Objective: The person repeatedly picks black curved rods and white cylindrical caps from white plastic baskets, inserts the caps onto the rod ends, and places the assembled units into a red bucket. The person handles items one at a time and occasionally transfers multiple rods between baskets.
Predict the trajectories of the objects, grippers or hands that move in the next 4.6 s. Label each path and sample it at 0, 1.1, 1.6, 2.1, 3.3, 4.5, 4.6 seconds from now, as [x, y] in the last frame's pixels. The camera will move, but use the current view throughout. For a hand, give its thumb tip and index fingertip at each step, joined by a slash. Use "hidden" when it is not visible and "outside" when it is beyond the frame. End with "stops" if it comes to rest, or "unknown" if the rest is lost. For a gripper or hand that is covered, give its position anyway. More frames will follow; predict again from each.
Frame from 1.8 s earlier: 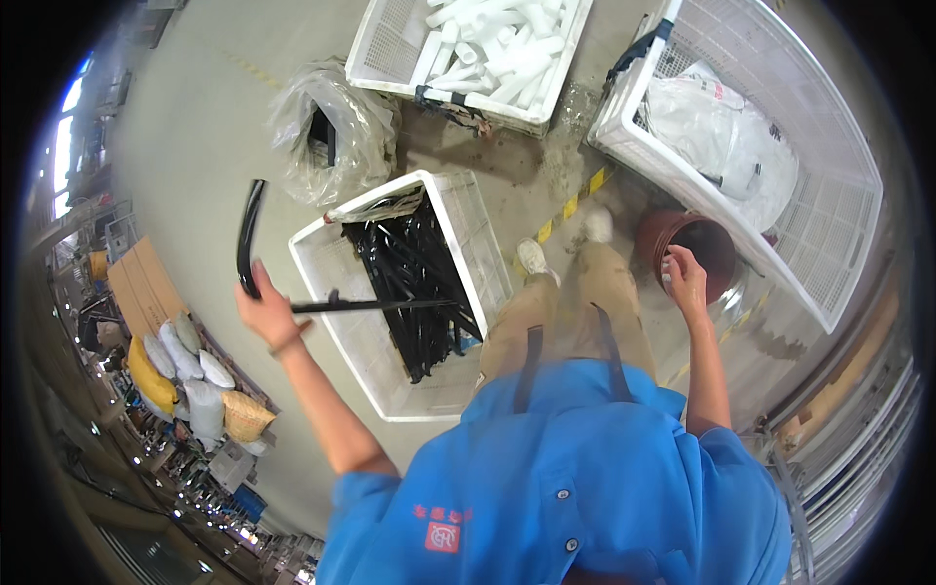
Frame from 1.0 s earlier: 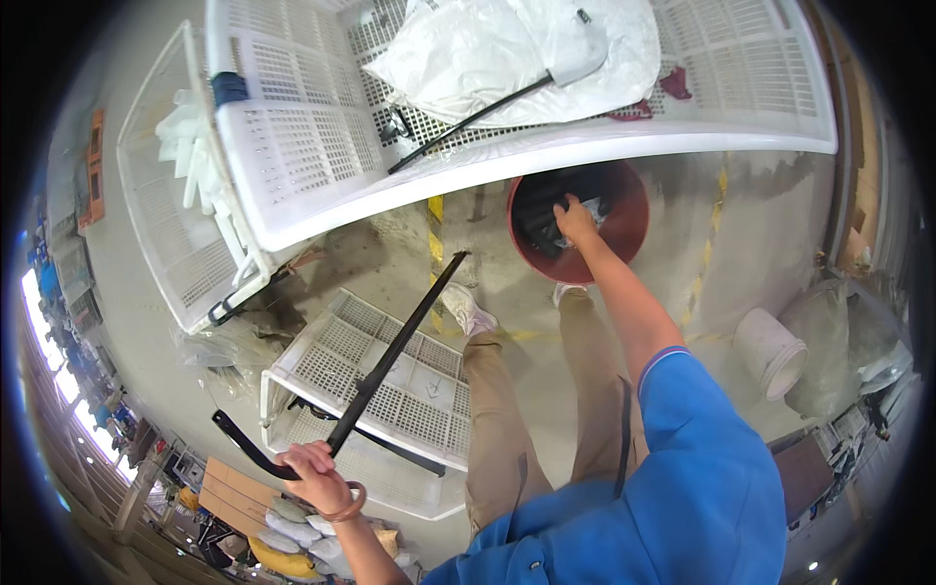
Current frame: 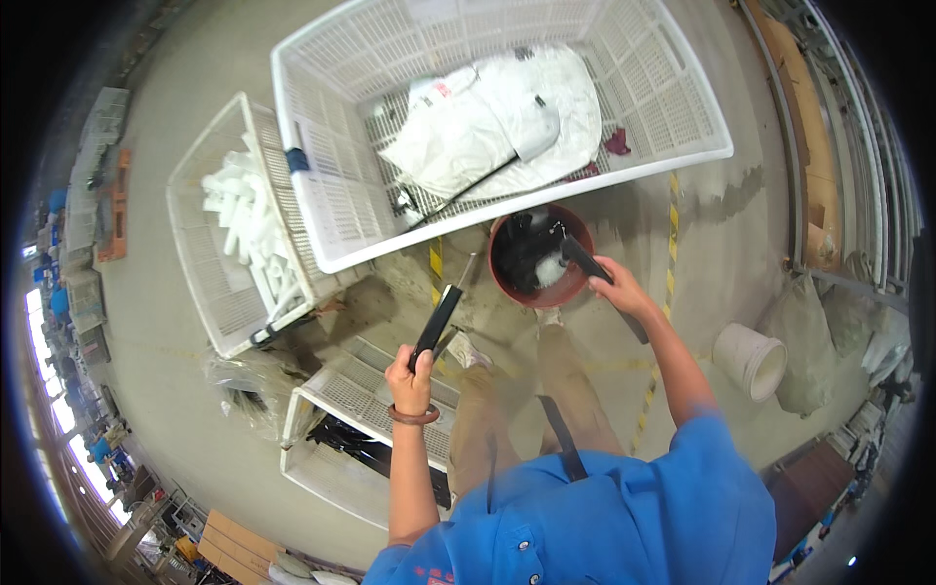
black curved metal rod: [434, 322] [512, 441] [484, 470] [473, 460] [488, 508] outside outside
black foam grip sleeve: [597, 273] [663, 365] [666, 409] [679, 373] [750, 333] [408, 564] outside
left hand: [424, 350]/[419, 364] [510, 472]/[467, 462] [483, 506]/[443, 484] [474, 491]/[436, 475] [538, 555]/[522, 543] outside outside
right hand: [591, 280]/[589, 262] [664, 395]/[625, 349] [640, 460]/[640, 411] [567, 424]/[577, 404] [713, 405]/[741, 329] [507, 582]/[426, 570] outside

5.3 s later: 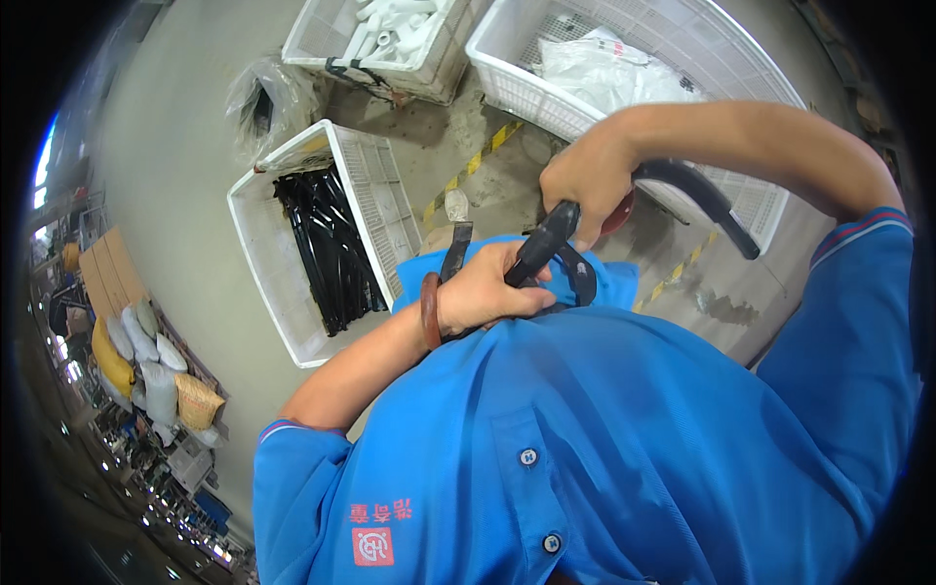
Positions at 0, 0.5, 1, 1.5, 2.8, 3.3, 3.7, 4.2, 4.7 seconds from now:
black curved metal rod: [518, 273] [318, 164] [323, 133] [335, 107] [305, 93] [311, 94] [322, 164] [315, 183] [255, 128]
black foam grip sleeve: [600, 183] [357, 48] [355, 35] [339, 11] [327, 35] [334, 33] [319, 138] [306, 164] [239, 85]
white foam tube: hidden hidden hidden hidden hidden hidden [391, 48] [420, 49] outside
left hand: [547, 301]/[539, 279] [328, 173]/[350, 156] [341, 130]/[354, 128] [349, 91]/[363, 92] [317, 77]/[326, 83] [321, 81]/[330, 84] [324, 163]/[339, 161] [326, 177]/[334, 175] [267, 121]/[274, 120]
right hand: [590, 247]/[599, 226] [369, 29]/[360, 23] [371, 45]/[363, 37] [376, 82]/[364, 82] [332, 66]/[311, 72] [333, 69]/[326, 66] [395, 42]/[395, 39] [413, 54]/[407, 50] outside

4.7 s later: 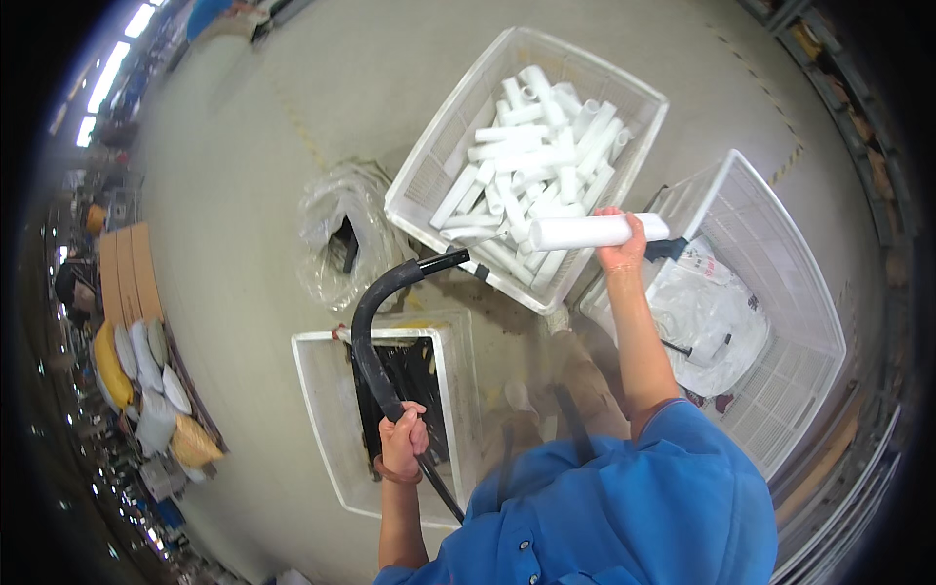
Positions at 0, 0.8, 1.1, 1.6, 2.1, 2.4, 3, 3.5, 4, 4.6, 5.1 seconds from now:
black curved metal rod: [395, 412] [419, 482] [491, 518] [541, 522] [547, 521] [564, 509] [562, 516] [651, 472] [762, 410] [669, 344] hidden
black foam grip sleeve: [361, 319] [402, 449] [506, 494] [546, 532] [560, 523] [568, 518] [566, 521] [664, 480] hidden hidden hidden
white foam tube: [597, 231] [471, 425] [609, 436] [597, 539] [638, 494] [623, 524] [633, 494] [773, 448] [803, 485] hidden hidden
left hand: [412, 410]/[421, 412] [447, 498]/[445, 495] [520, 534]/[514, 529] [569, 545]/[561, 538] [578, 536]/[578, 517] [581, 537]/[573, 509] [588, 540]/[580, 517] [658, 495]/[661, 464] [498, 437]/[493, 431] [498, 468]/[497, 463] [432, 494]/[438, 491]
right hand: [627, 211]/[617, 209] [537, 451]/[562, 411] [651, 464]/[644, 428] [609, 527]/[606, 541] [563, 537]/[556, 532] [598, 549]/[583, 524] [684, 496]/[673, 469] [704, 467]/[705, 468] [789, 456]/[791, 447] [685, 367]/[684, 358] [444, 454]/[440, 452]

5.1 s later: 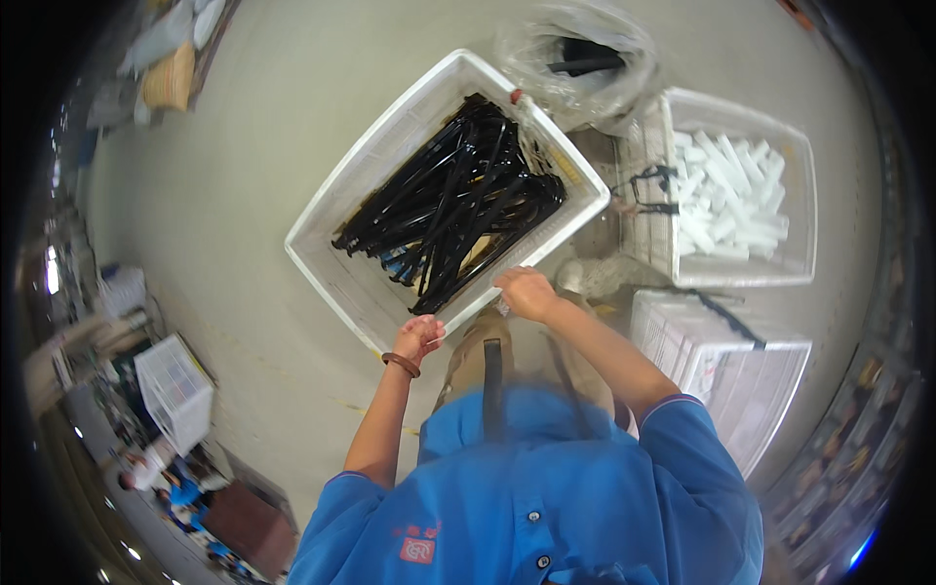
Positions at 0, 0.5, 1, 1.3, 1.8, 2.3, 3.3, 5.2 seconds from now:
bundle of black curved rods: [465, 241] [468, 218] [471, 217] [472, 219] [475, 223] [479, 246] [533, 331] [684, 191]
left hand: [431, 315]/[435, 315] [474, 234]/[499, 246] [465, 240]/[479, 224] [470, 239]/[482, 225] [464, 239]/[479, 226] [463, 255]/[479, 249] [528, 322]/[557, 318] [669, 200]/[683, 193]
right hand: [510, 291]/[504, 285] [458, 186]/[463, 175] [474, 209]/[493, 195] [468, 209]/[477, 195] [463, 220]/[482, 206] [487, 245]/[488, 240] [570, 362]/[545, 316] [733, 282]/[723, 291]

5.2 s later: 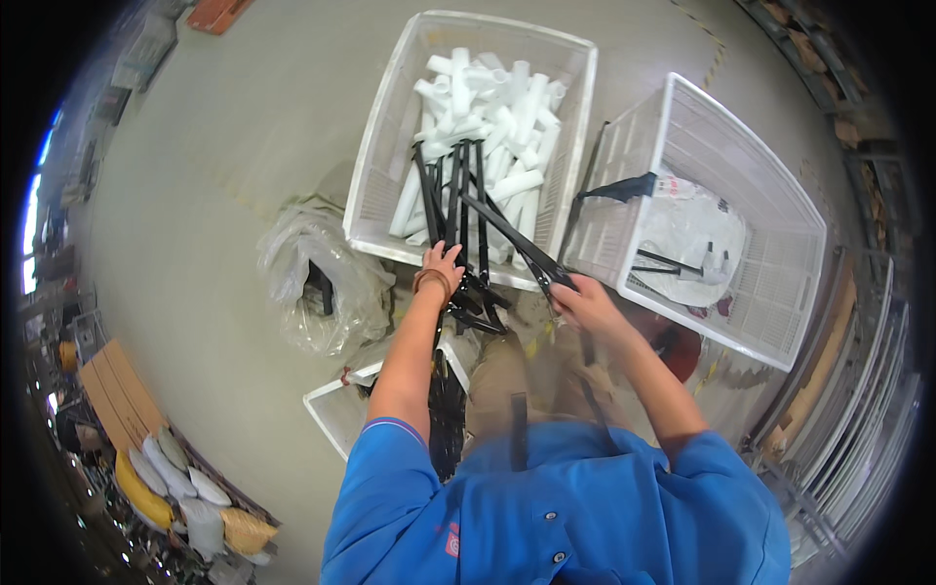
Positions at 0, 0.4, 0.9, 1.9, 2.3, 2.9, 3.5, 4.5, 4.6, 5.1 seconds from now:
bundle of black curved rods: [455, 241] [482, 236] stops
black curved metal rod: [544, 263] [693, 416] [723, 429] [616, 357] [660, 347] [759, 433] [759, 442] [759, 472] [758, 477] [749, 492]
black foam grip sleeve: hidden hidden hidden [645, 350] [691, 391] [773, 440] [779, 440] [778, 474] [780, 482] [774, 494]
left hand: [459, 271]/[455, 246] [703, 476]/[740, 448] [711, 444]/[717, 426] [616, 340]/[612, 341] [655, 360]/[645, 365] [752, 443]/[746, 436] [752, 452]/[748, 444] [754, 482]/[752, 471] [754, 488]/[750, 476] [742, 505]/[743, 491]
right hand: [541, 291]/[549, 302] [741, 496]/[762, 484] [745, 454]/[758, 433] [644, 354]/[645, 351] [689, 404]/[693, 396] [766, 441]/[781, 431] [772, 442]/[786, 432] [772, 480]/[766, 463] [777, 487]/[764, 476] [770, 493]/[759, 494]

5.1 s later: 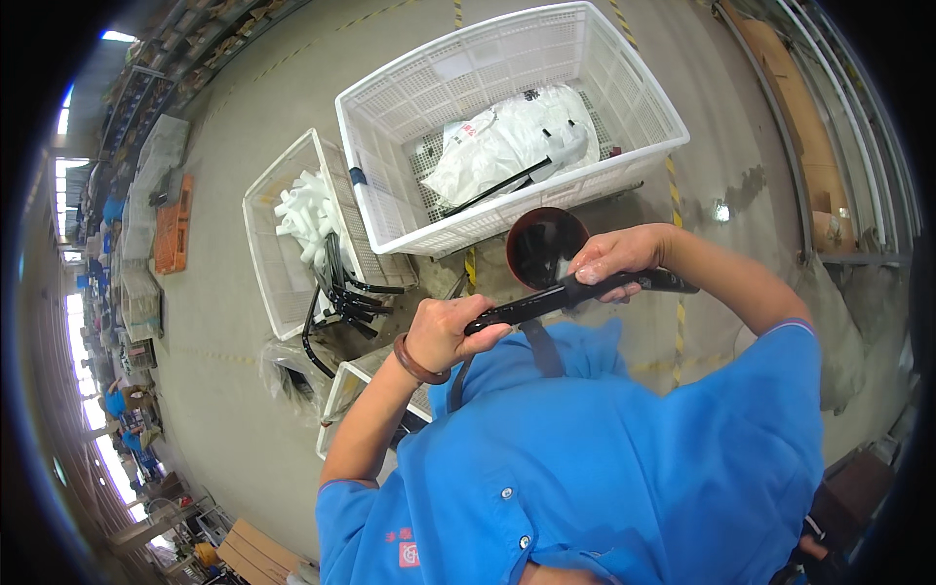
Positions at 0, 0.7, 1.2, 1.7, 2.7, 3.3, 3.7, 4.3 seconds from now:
black curved metal rod: [512, 312] [495, 282] [424, 366] [383, 351] [291, 374] [315, 384] [296, 378] [259, 366]
black foam grip sleeve: [626, 281] [586, 226] [473, 171] [368, 243] [264, 321] [320, 369] [291, 355] [230, 316]
white foam tube: hidden hidden hidden hidden hidden [373, 233] [348, 227] [308, 223]
left hand: [507, 336]/[489, 317] [512, 313]/[495, 263] [449, 382]/[453, 373] [398, 355]/[404, 351] [288, 369]/[298, 370] [306, 388]/[324, 381] [288, 379]/[304, 372] [248, 364]/[262, 358]
right hand: [579, 286]/[585, 303] [540, 266]/[531, 243] [510, 181]/[510, 156] [378, 333]/[373, 329] [275, 352]/[271, 352] [373, 250]/[368, 247] [349, 233]/[345, 233] [310, 242]/[315, 214]

